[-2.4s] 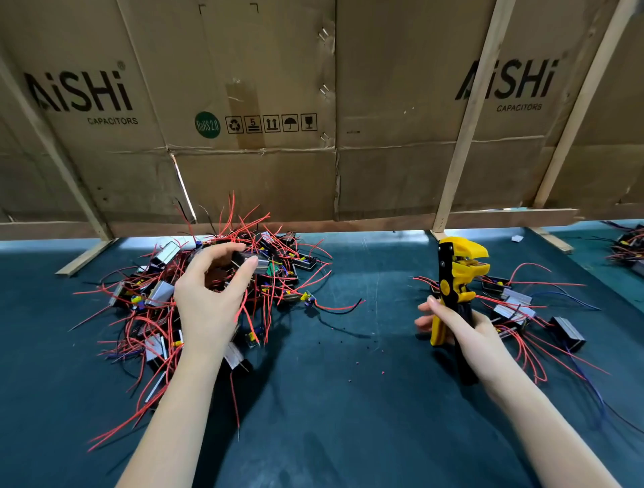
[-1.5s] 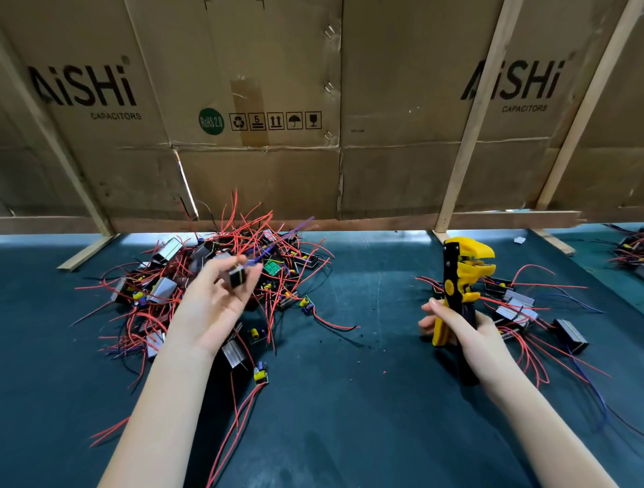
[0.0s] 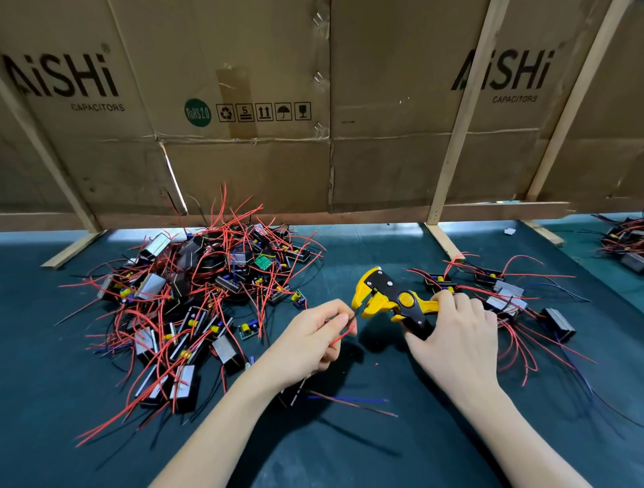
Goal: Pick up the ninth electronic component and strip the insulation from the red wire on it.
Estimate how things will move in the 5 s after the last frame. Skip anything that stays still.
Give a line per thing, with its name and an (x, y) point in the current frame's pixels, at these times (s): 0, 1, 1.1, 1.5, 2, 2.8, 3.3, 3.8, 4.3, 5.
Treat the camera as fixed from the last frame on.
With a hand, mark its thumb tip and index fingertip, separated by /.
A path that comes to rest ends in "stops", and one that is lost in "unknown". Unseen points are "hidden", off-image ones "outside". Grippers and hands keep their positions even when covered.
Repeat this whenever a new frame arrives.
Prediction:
left hand: (346, 314)/(351, 334) (343, 314)/(354, 330) (344, 315)/(353, 330) (348, 320)/(353, 336) (350, 320)/(354, 335) (349, 321)/(354, 338) (349, 322)/(352, 340) (342, 320)/(340, 339) (344, 336)/(345, 330) (341, 326)/(339, 330)
right hand: (408, 332)/(441, 312) (409, 333)/(442, 310) (409, 333)/(442, 310) (410, 324)/(443, 307) (411, 321)/(442, 317) (411, 323)/(440, 321) (404, 347)/(436, 346) (407, 324)/(442, 321) (407, 326)/(442, 320) (402, 328)/(437, 319)

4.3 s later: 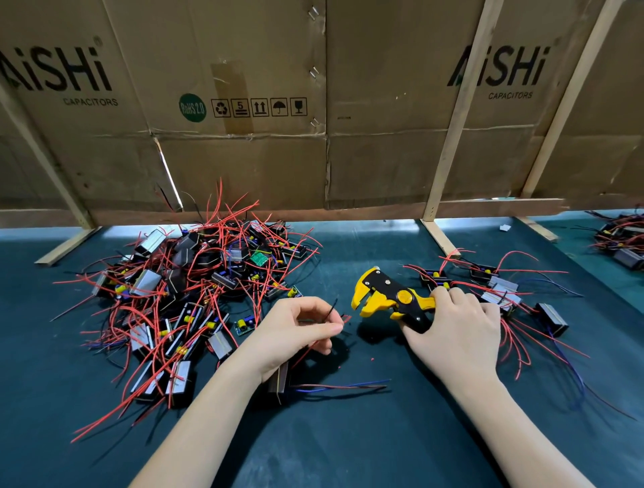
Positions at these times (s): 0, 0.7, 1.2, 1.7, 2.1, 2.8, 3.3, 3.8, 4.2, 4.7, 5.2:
yellow and black wire stripper: (399, 300) (392, 303) (387, 304) (387, 303) (385, 304) (383, 307) (383, 307) (380, 309) (388, 306) (412, 291) (393, 311)
black component with red, black, blue and brown wires: (278, 382) (280, 389) (282, 388) (282, 387) (281, 387) (280, 388) (279, 387) (271, 385) (255, 390) (390, 321) (538, 263)
left hand: (340, 331)/(341, 326) (337, 321)/(335, 326) (341, 321)/(339, 325) (340, 320)/(338, 325) (340, 320)/(337, 326) (340, 323)/(336, 328) (338, 324)/(335, 329) (339, 330)/(334, 335) (334, 343)/(328, 347) (343, 279)/(344, 283) (489, 229)/(487, 221)
right hand: (403, 322)/(437, 315) (397, 324)/(432, 314) (395, 322)/(428, 317) (397, 322)/(427, 318) (396, 319)/(426, 318) (393, 330)/(424, 325) (393, 327)/(423, 327) (393, 342)/(423, 341) (392, 331)/(424, 322) (408, 311)/(435, 309) (389, 323)/(413, 314)

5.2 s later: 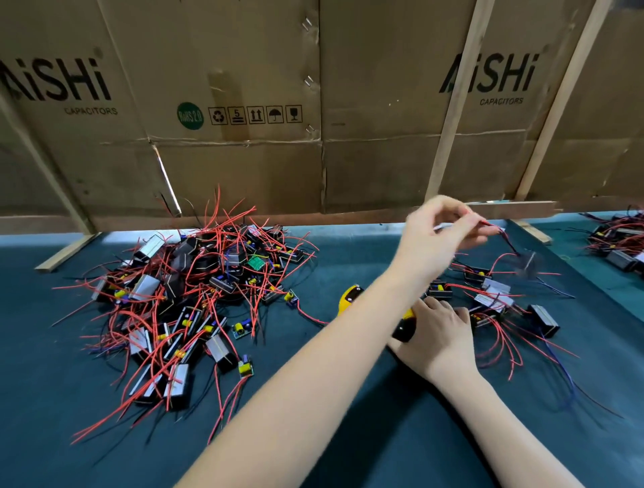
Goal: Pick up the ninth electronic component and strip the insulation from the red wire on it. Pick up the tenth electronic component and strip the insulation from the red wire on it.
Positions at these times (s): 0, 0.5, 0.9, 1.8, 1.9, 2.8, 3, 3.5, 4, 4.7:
yellow and black wire stripper: (387, 314) (392, 299) (393, 303) (394, 301) (395, 301) (395, 298) (391, 299) (389, 300) (389, 297) (384, 297)
black component with red, black, blue and brown wires: (527, 266) (506, 258) stops
black and silver component with long red wires: hidden hidden (233, 261) (294, 280) (306, 317) (324, 361) (321, 358) (312, 356) (314, 358) (311, 362)
left hand: (478, 232)/(476, 225) (267, 237)/(272, 221) (227, 272)/(232, 247) (290, 271)/(310, 269) (308, 300)/(322, 303) (322, 317)/(323, 319) (318, 313)/(321, 318) (318, 312)/(321, 317) (326, 307)/(336, 316) (337, 318)/(338, 324)
right hand: (384, 326)/(408, 316) (388, 316)/(417, 310) (392, 319)/(417, 311) (389, 316)/(416, 315) (390, 316)/(417, 316) (393, 320)/(421, 307) (390, 323)/(418, 308) (389, 323)/(417, 308) (392, 321)/(424, 298) (390, 323)/(421, 302)

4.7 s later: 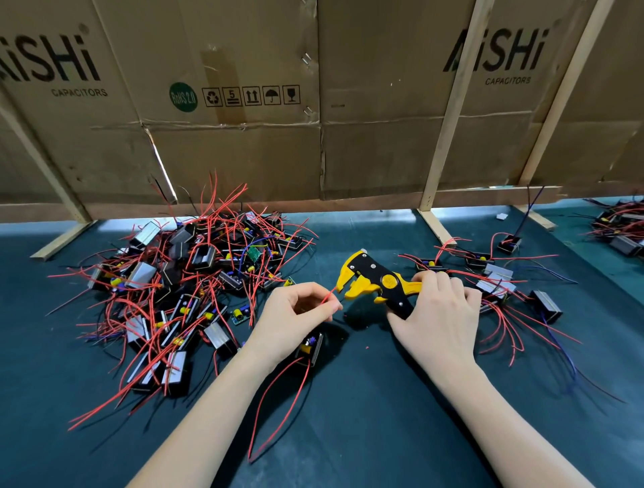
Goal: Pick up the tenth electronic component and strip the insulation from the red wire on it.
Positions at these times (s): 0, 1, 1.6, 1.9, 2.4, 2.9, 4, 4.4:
yellow and black wire stripper: (384, 284) (385, 283) (383, 287) (383, 289) (380, 294) (376, 302) (380, 293) (377, 294)
black and silver component with long red wires: (311, 348) (325, 362) (323, 365) (322, 368) (314, 371) (310, 374) (316, 380) (320, 384)
left hand: (336, 304)/(338, 310) (340, 303)/(340, 311) (339, 307)/(340, 316) (340, 310)/(341, 319) (339, 317)/(338, 327) (338, 321)/(335, 331) (339, 316)/(347, 326) (340, 321)/(349, 330)
right hand: (390, 310)/(422, 289) (401, 294)/(425, 291) (399, 298)/(422, 298) (401, 299)/(423, 300) (395, 306)/(420, 305) (388, 327)/(415, 322) (386, 308)/(415, 299) (389, 303)/(415, 295)

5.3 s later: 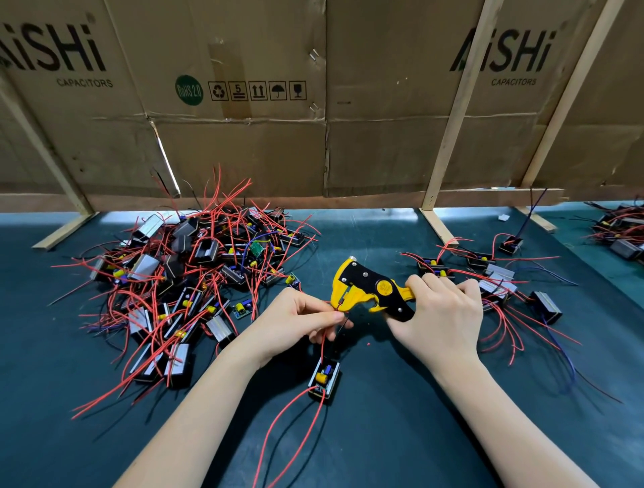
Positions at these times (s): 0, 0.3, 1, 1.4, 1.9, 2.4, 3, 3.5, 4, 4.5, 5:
yellow and black wire stripper: (379, 291) (379, 292) (376, 298) (374, 292) (371, 282) (386, 275) (375, 281) (374, 281) (371, 284) stops
black and silver component with long red wires: (324, 379) (323, 379) (321, 383) (324, 381) (324, 375) (323, 371) (326, 367) (324, 367) (312, 370) stops
left hand: (341, 316)/(334, 336) (341, 317)/(334, 337) (347, 319)/(347, 334) (347, 299)/(351, 310) (339, 286)/(349, 298) (332, 317)/(337, 320) (325, 306)/(333, 318) (327, 306)/(334, 321) (321, 312)/(330, 327) stops
right hand: (390, 297)/(416, 302) (392, 302)/(416, 304) (383, 327)/(412, 316) (376, 310)/(400, 288) (393, 317)/(414, 272) (394, 296)/(430, 282) (381, 300)/(420, 282) (388, 294)/(420, 287) (383, 292)/(417, 289) (379, 291)/(417, 290) (379, 300)/(416, 298)

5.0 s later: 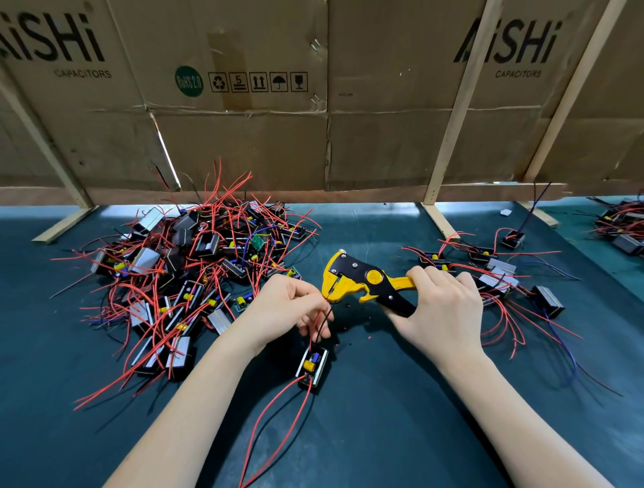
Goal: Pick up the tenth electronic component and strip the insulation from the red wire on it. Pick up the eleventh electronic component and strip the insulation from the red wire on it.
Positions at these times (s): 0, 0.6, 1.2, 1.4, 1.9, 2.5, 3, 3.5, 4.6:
yellow and black wire stripper: (370, 281) (370, 286) (389, 272) (397, 264) (451, 237) (510, 230) (455, 241) (441, 248) (417, 257)
black and silver component with long red wires: (312, 366) (300, 362) (271, 352) (269, 353) (279, 338) hidden hidden hidden (502, 255)
black and silver component with red, blue and brown wires: (234, 270) (234, 270) (234, 270) (234, 270) (234, 270) (234, 270) (234, 270) (235, 270) (320, 358)
left hand: (325, 309)/(329, 324) (324, 302)/(327, 317) (327, 296)/(325, 313) (332, 286)/(331, 305) (323, 267)/(311, 310) (352, 265)/(354, 250) (219, 273)/(219, 253) (251, 278)/(236, 256) (315, 362)/(339, 290)
right hand: (380, 294)/(417, 292) (382, 305)/(417, 291) (395, 293)/(433, 277) (399, 285)/(438, 272) (435, 252)/(463, 258) (486, 241)/(509, 252) (434, 258)/(462, 261) (424, 266)/(451, 266) (404, 279)/(432, 272)

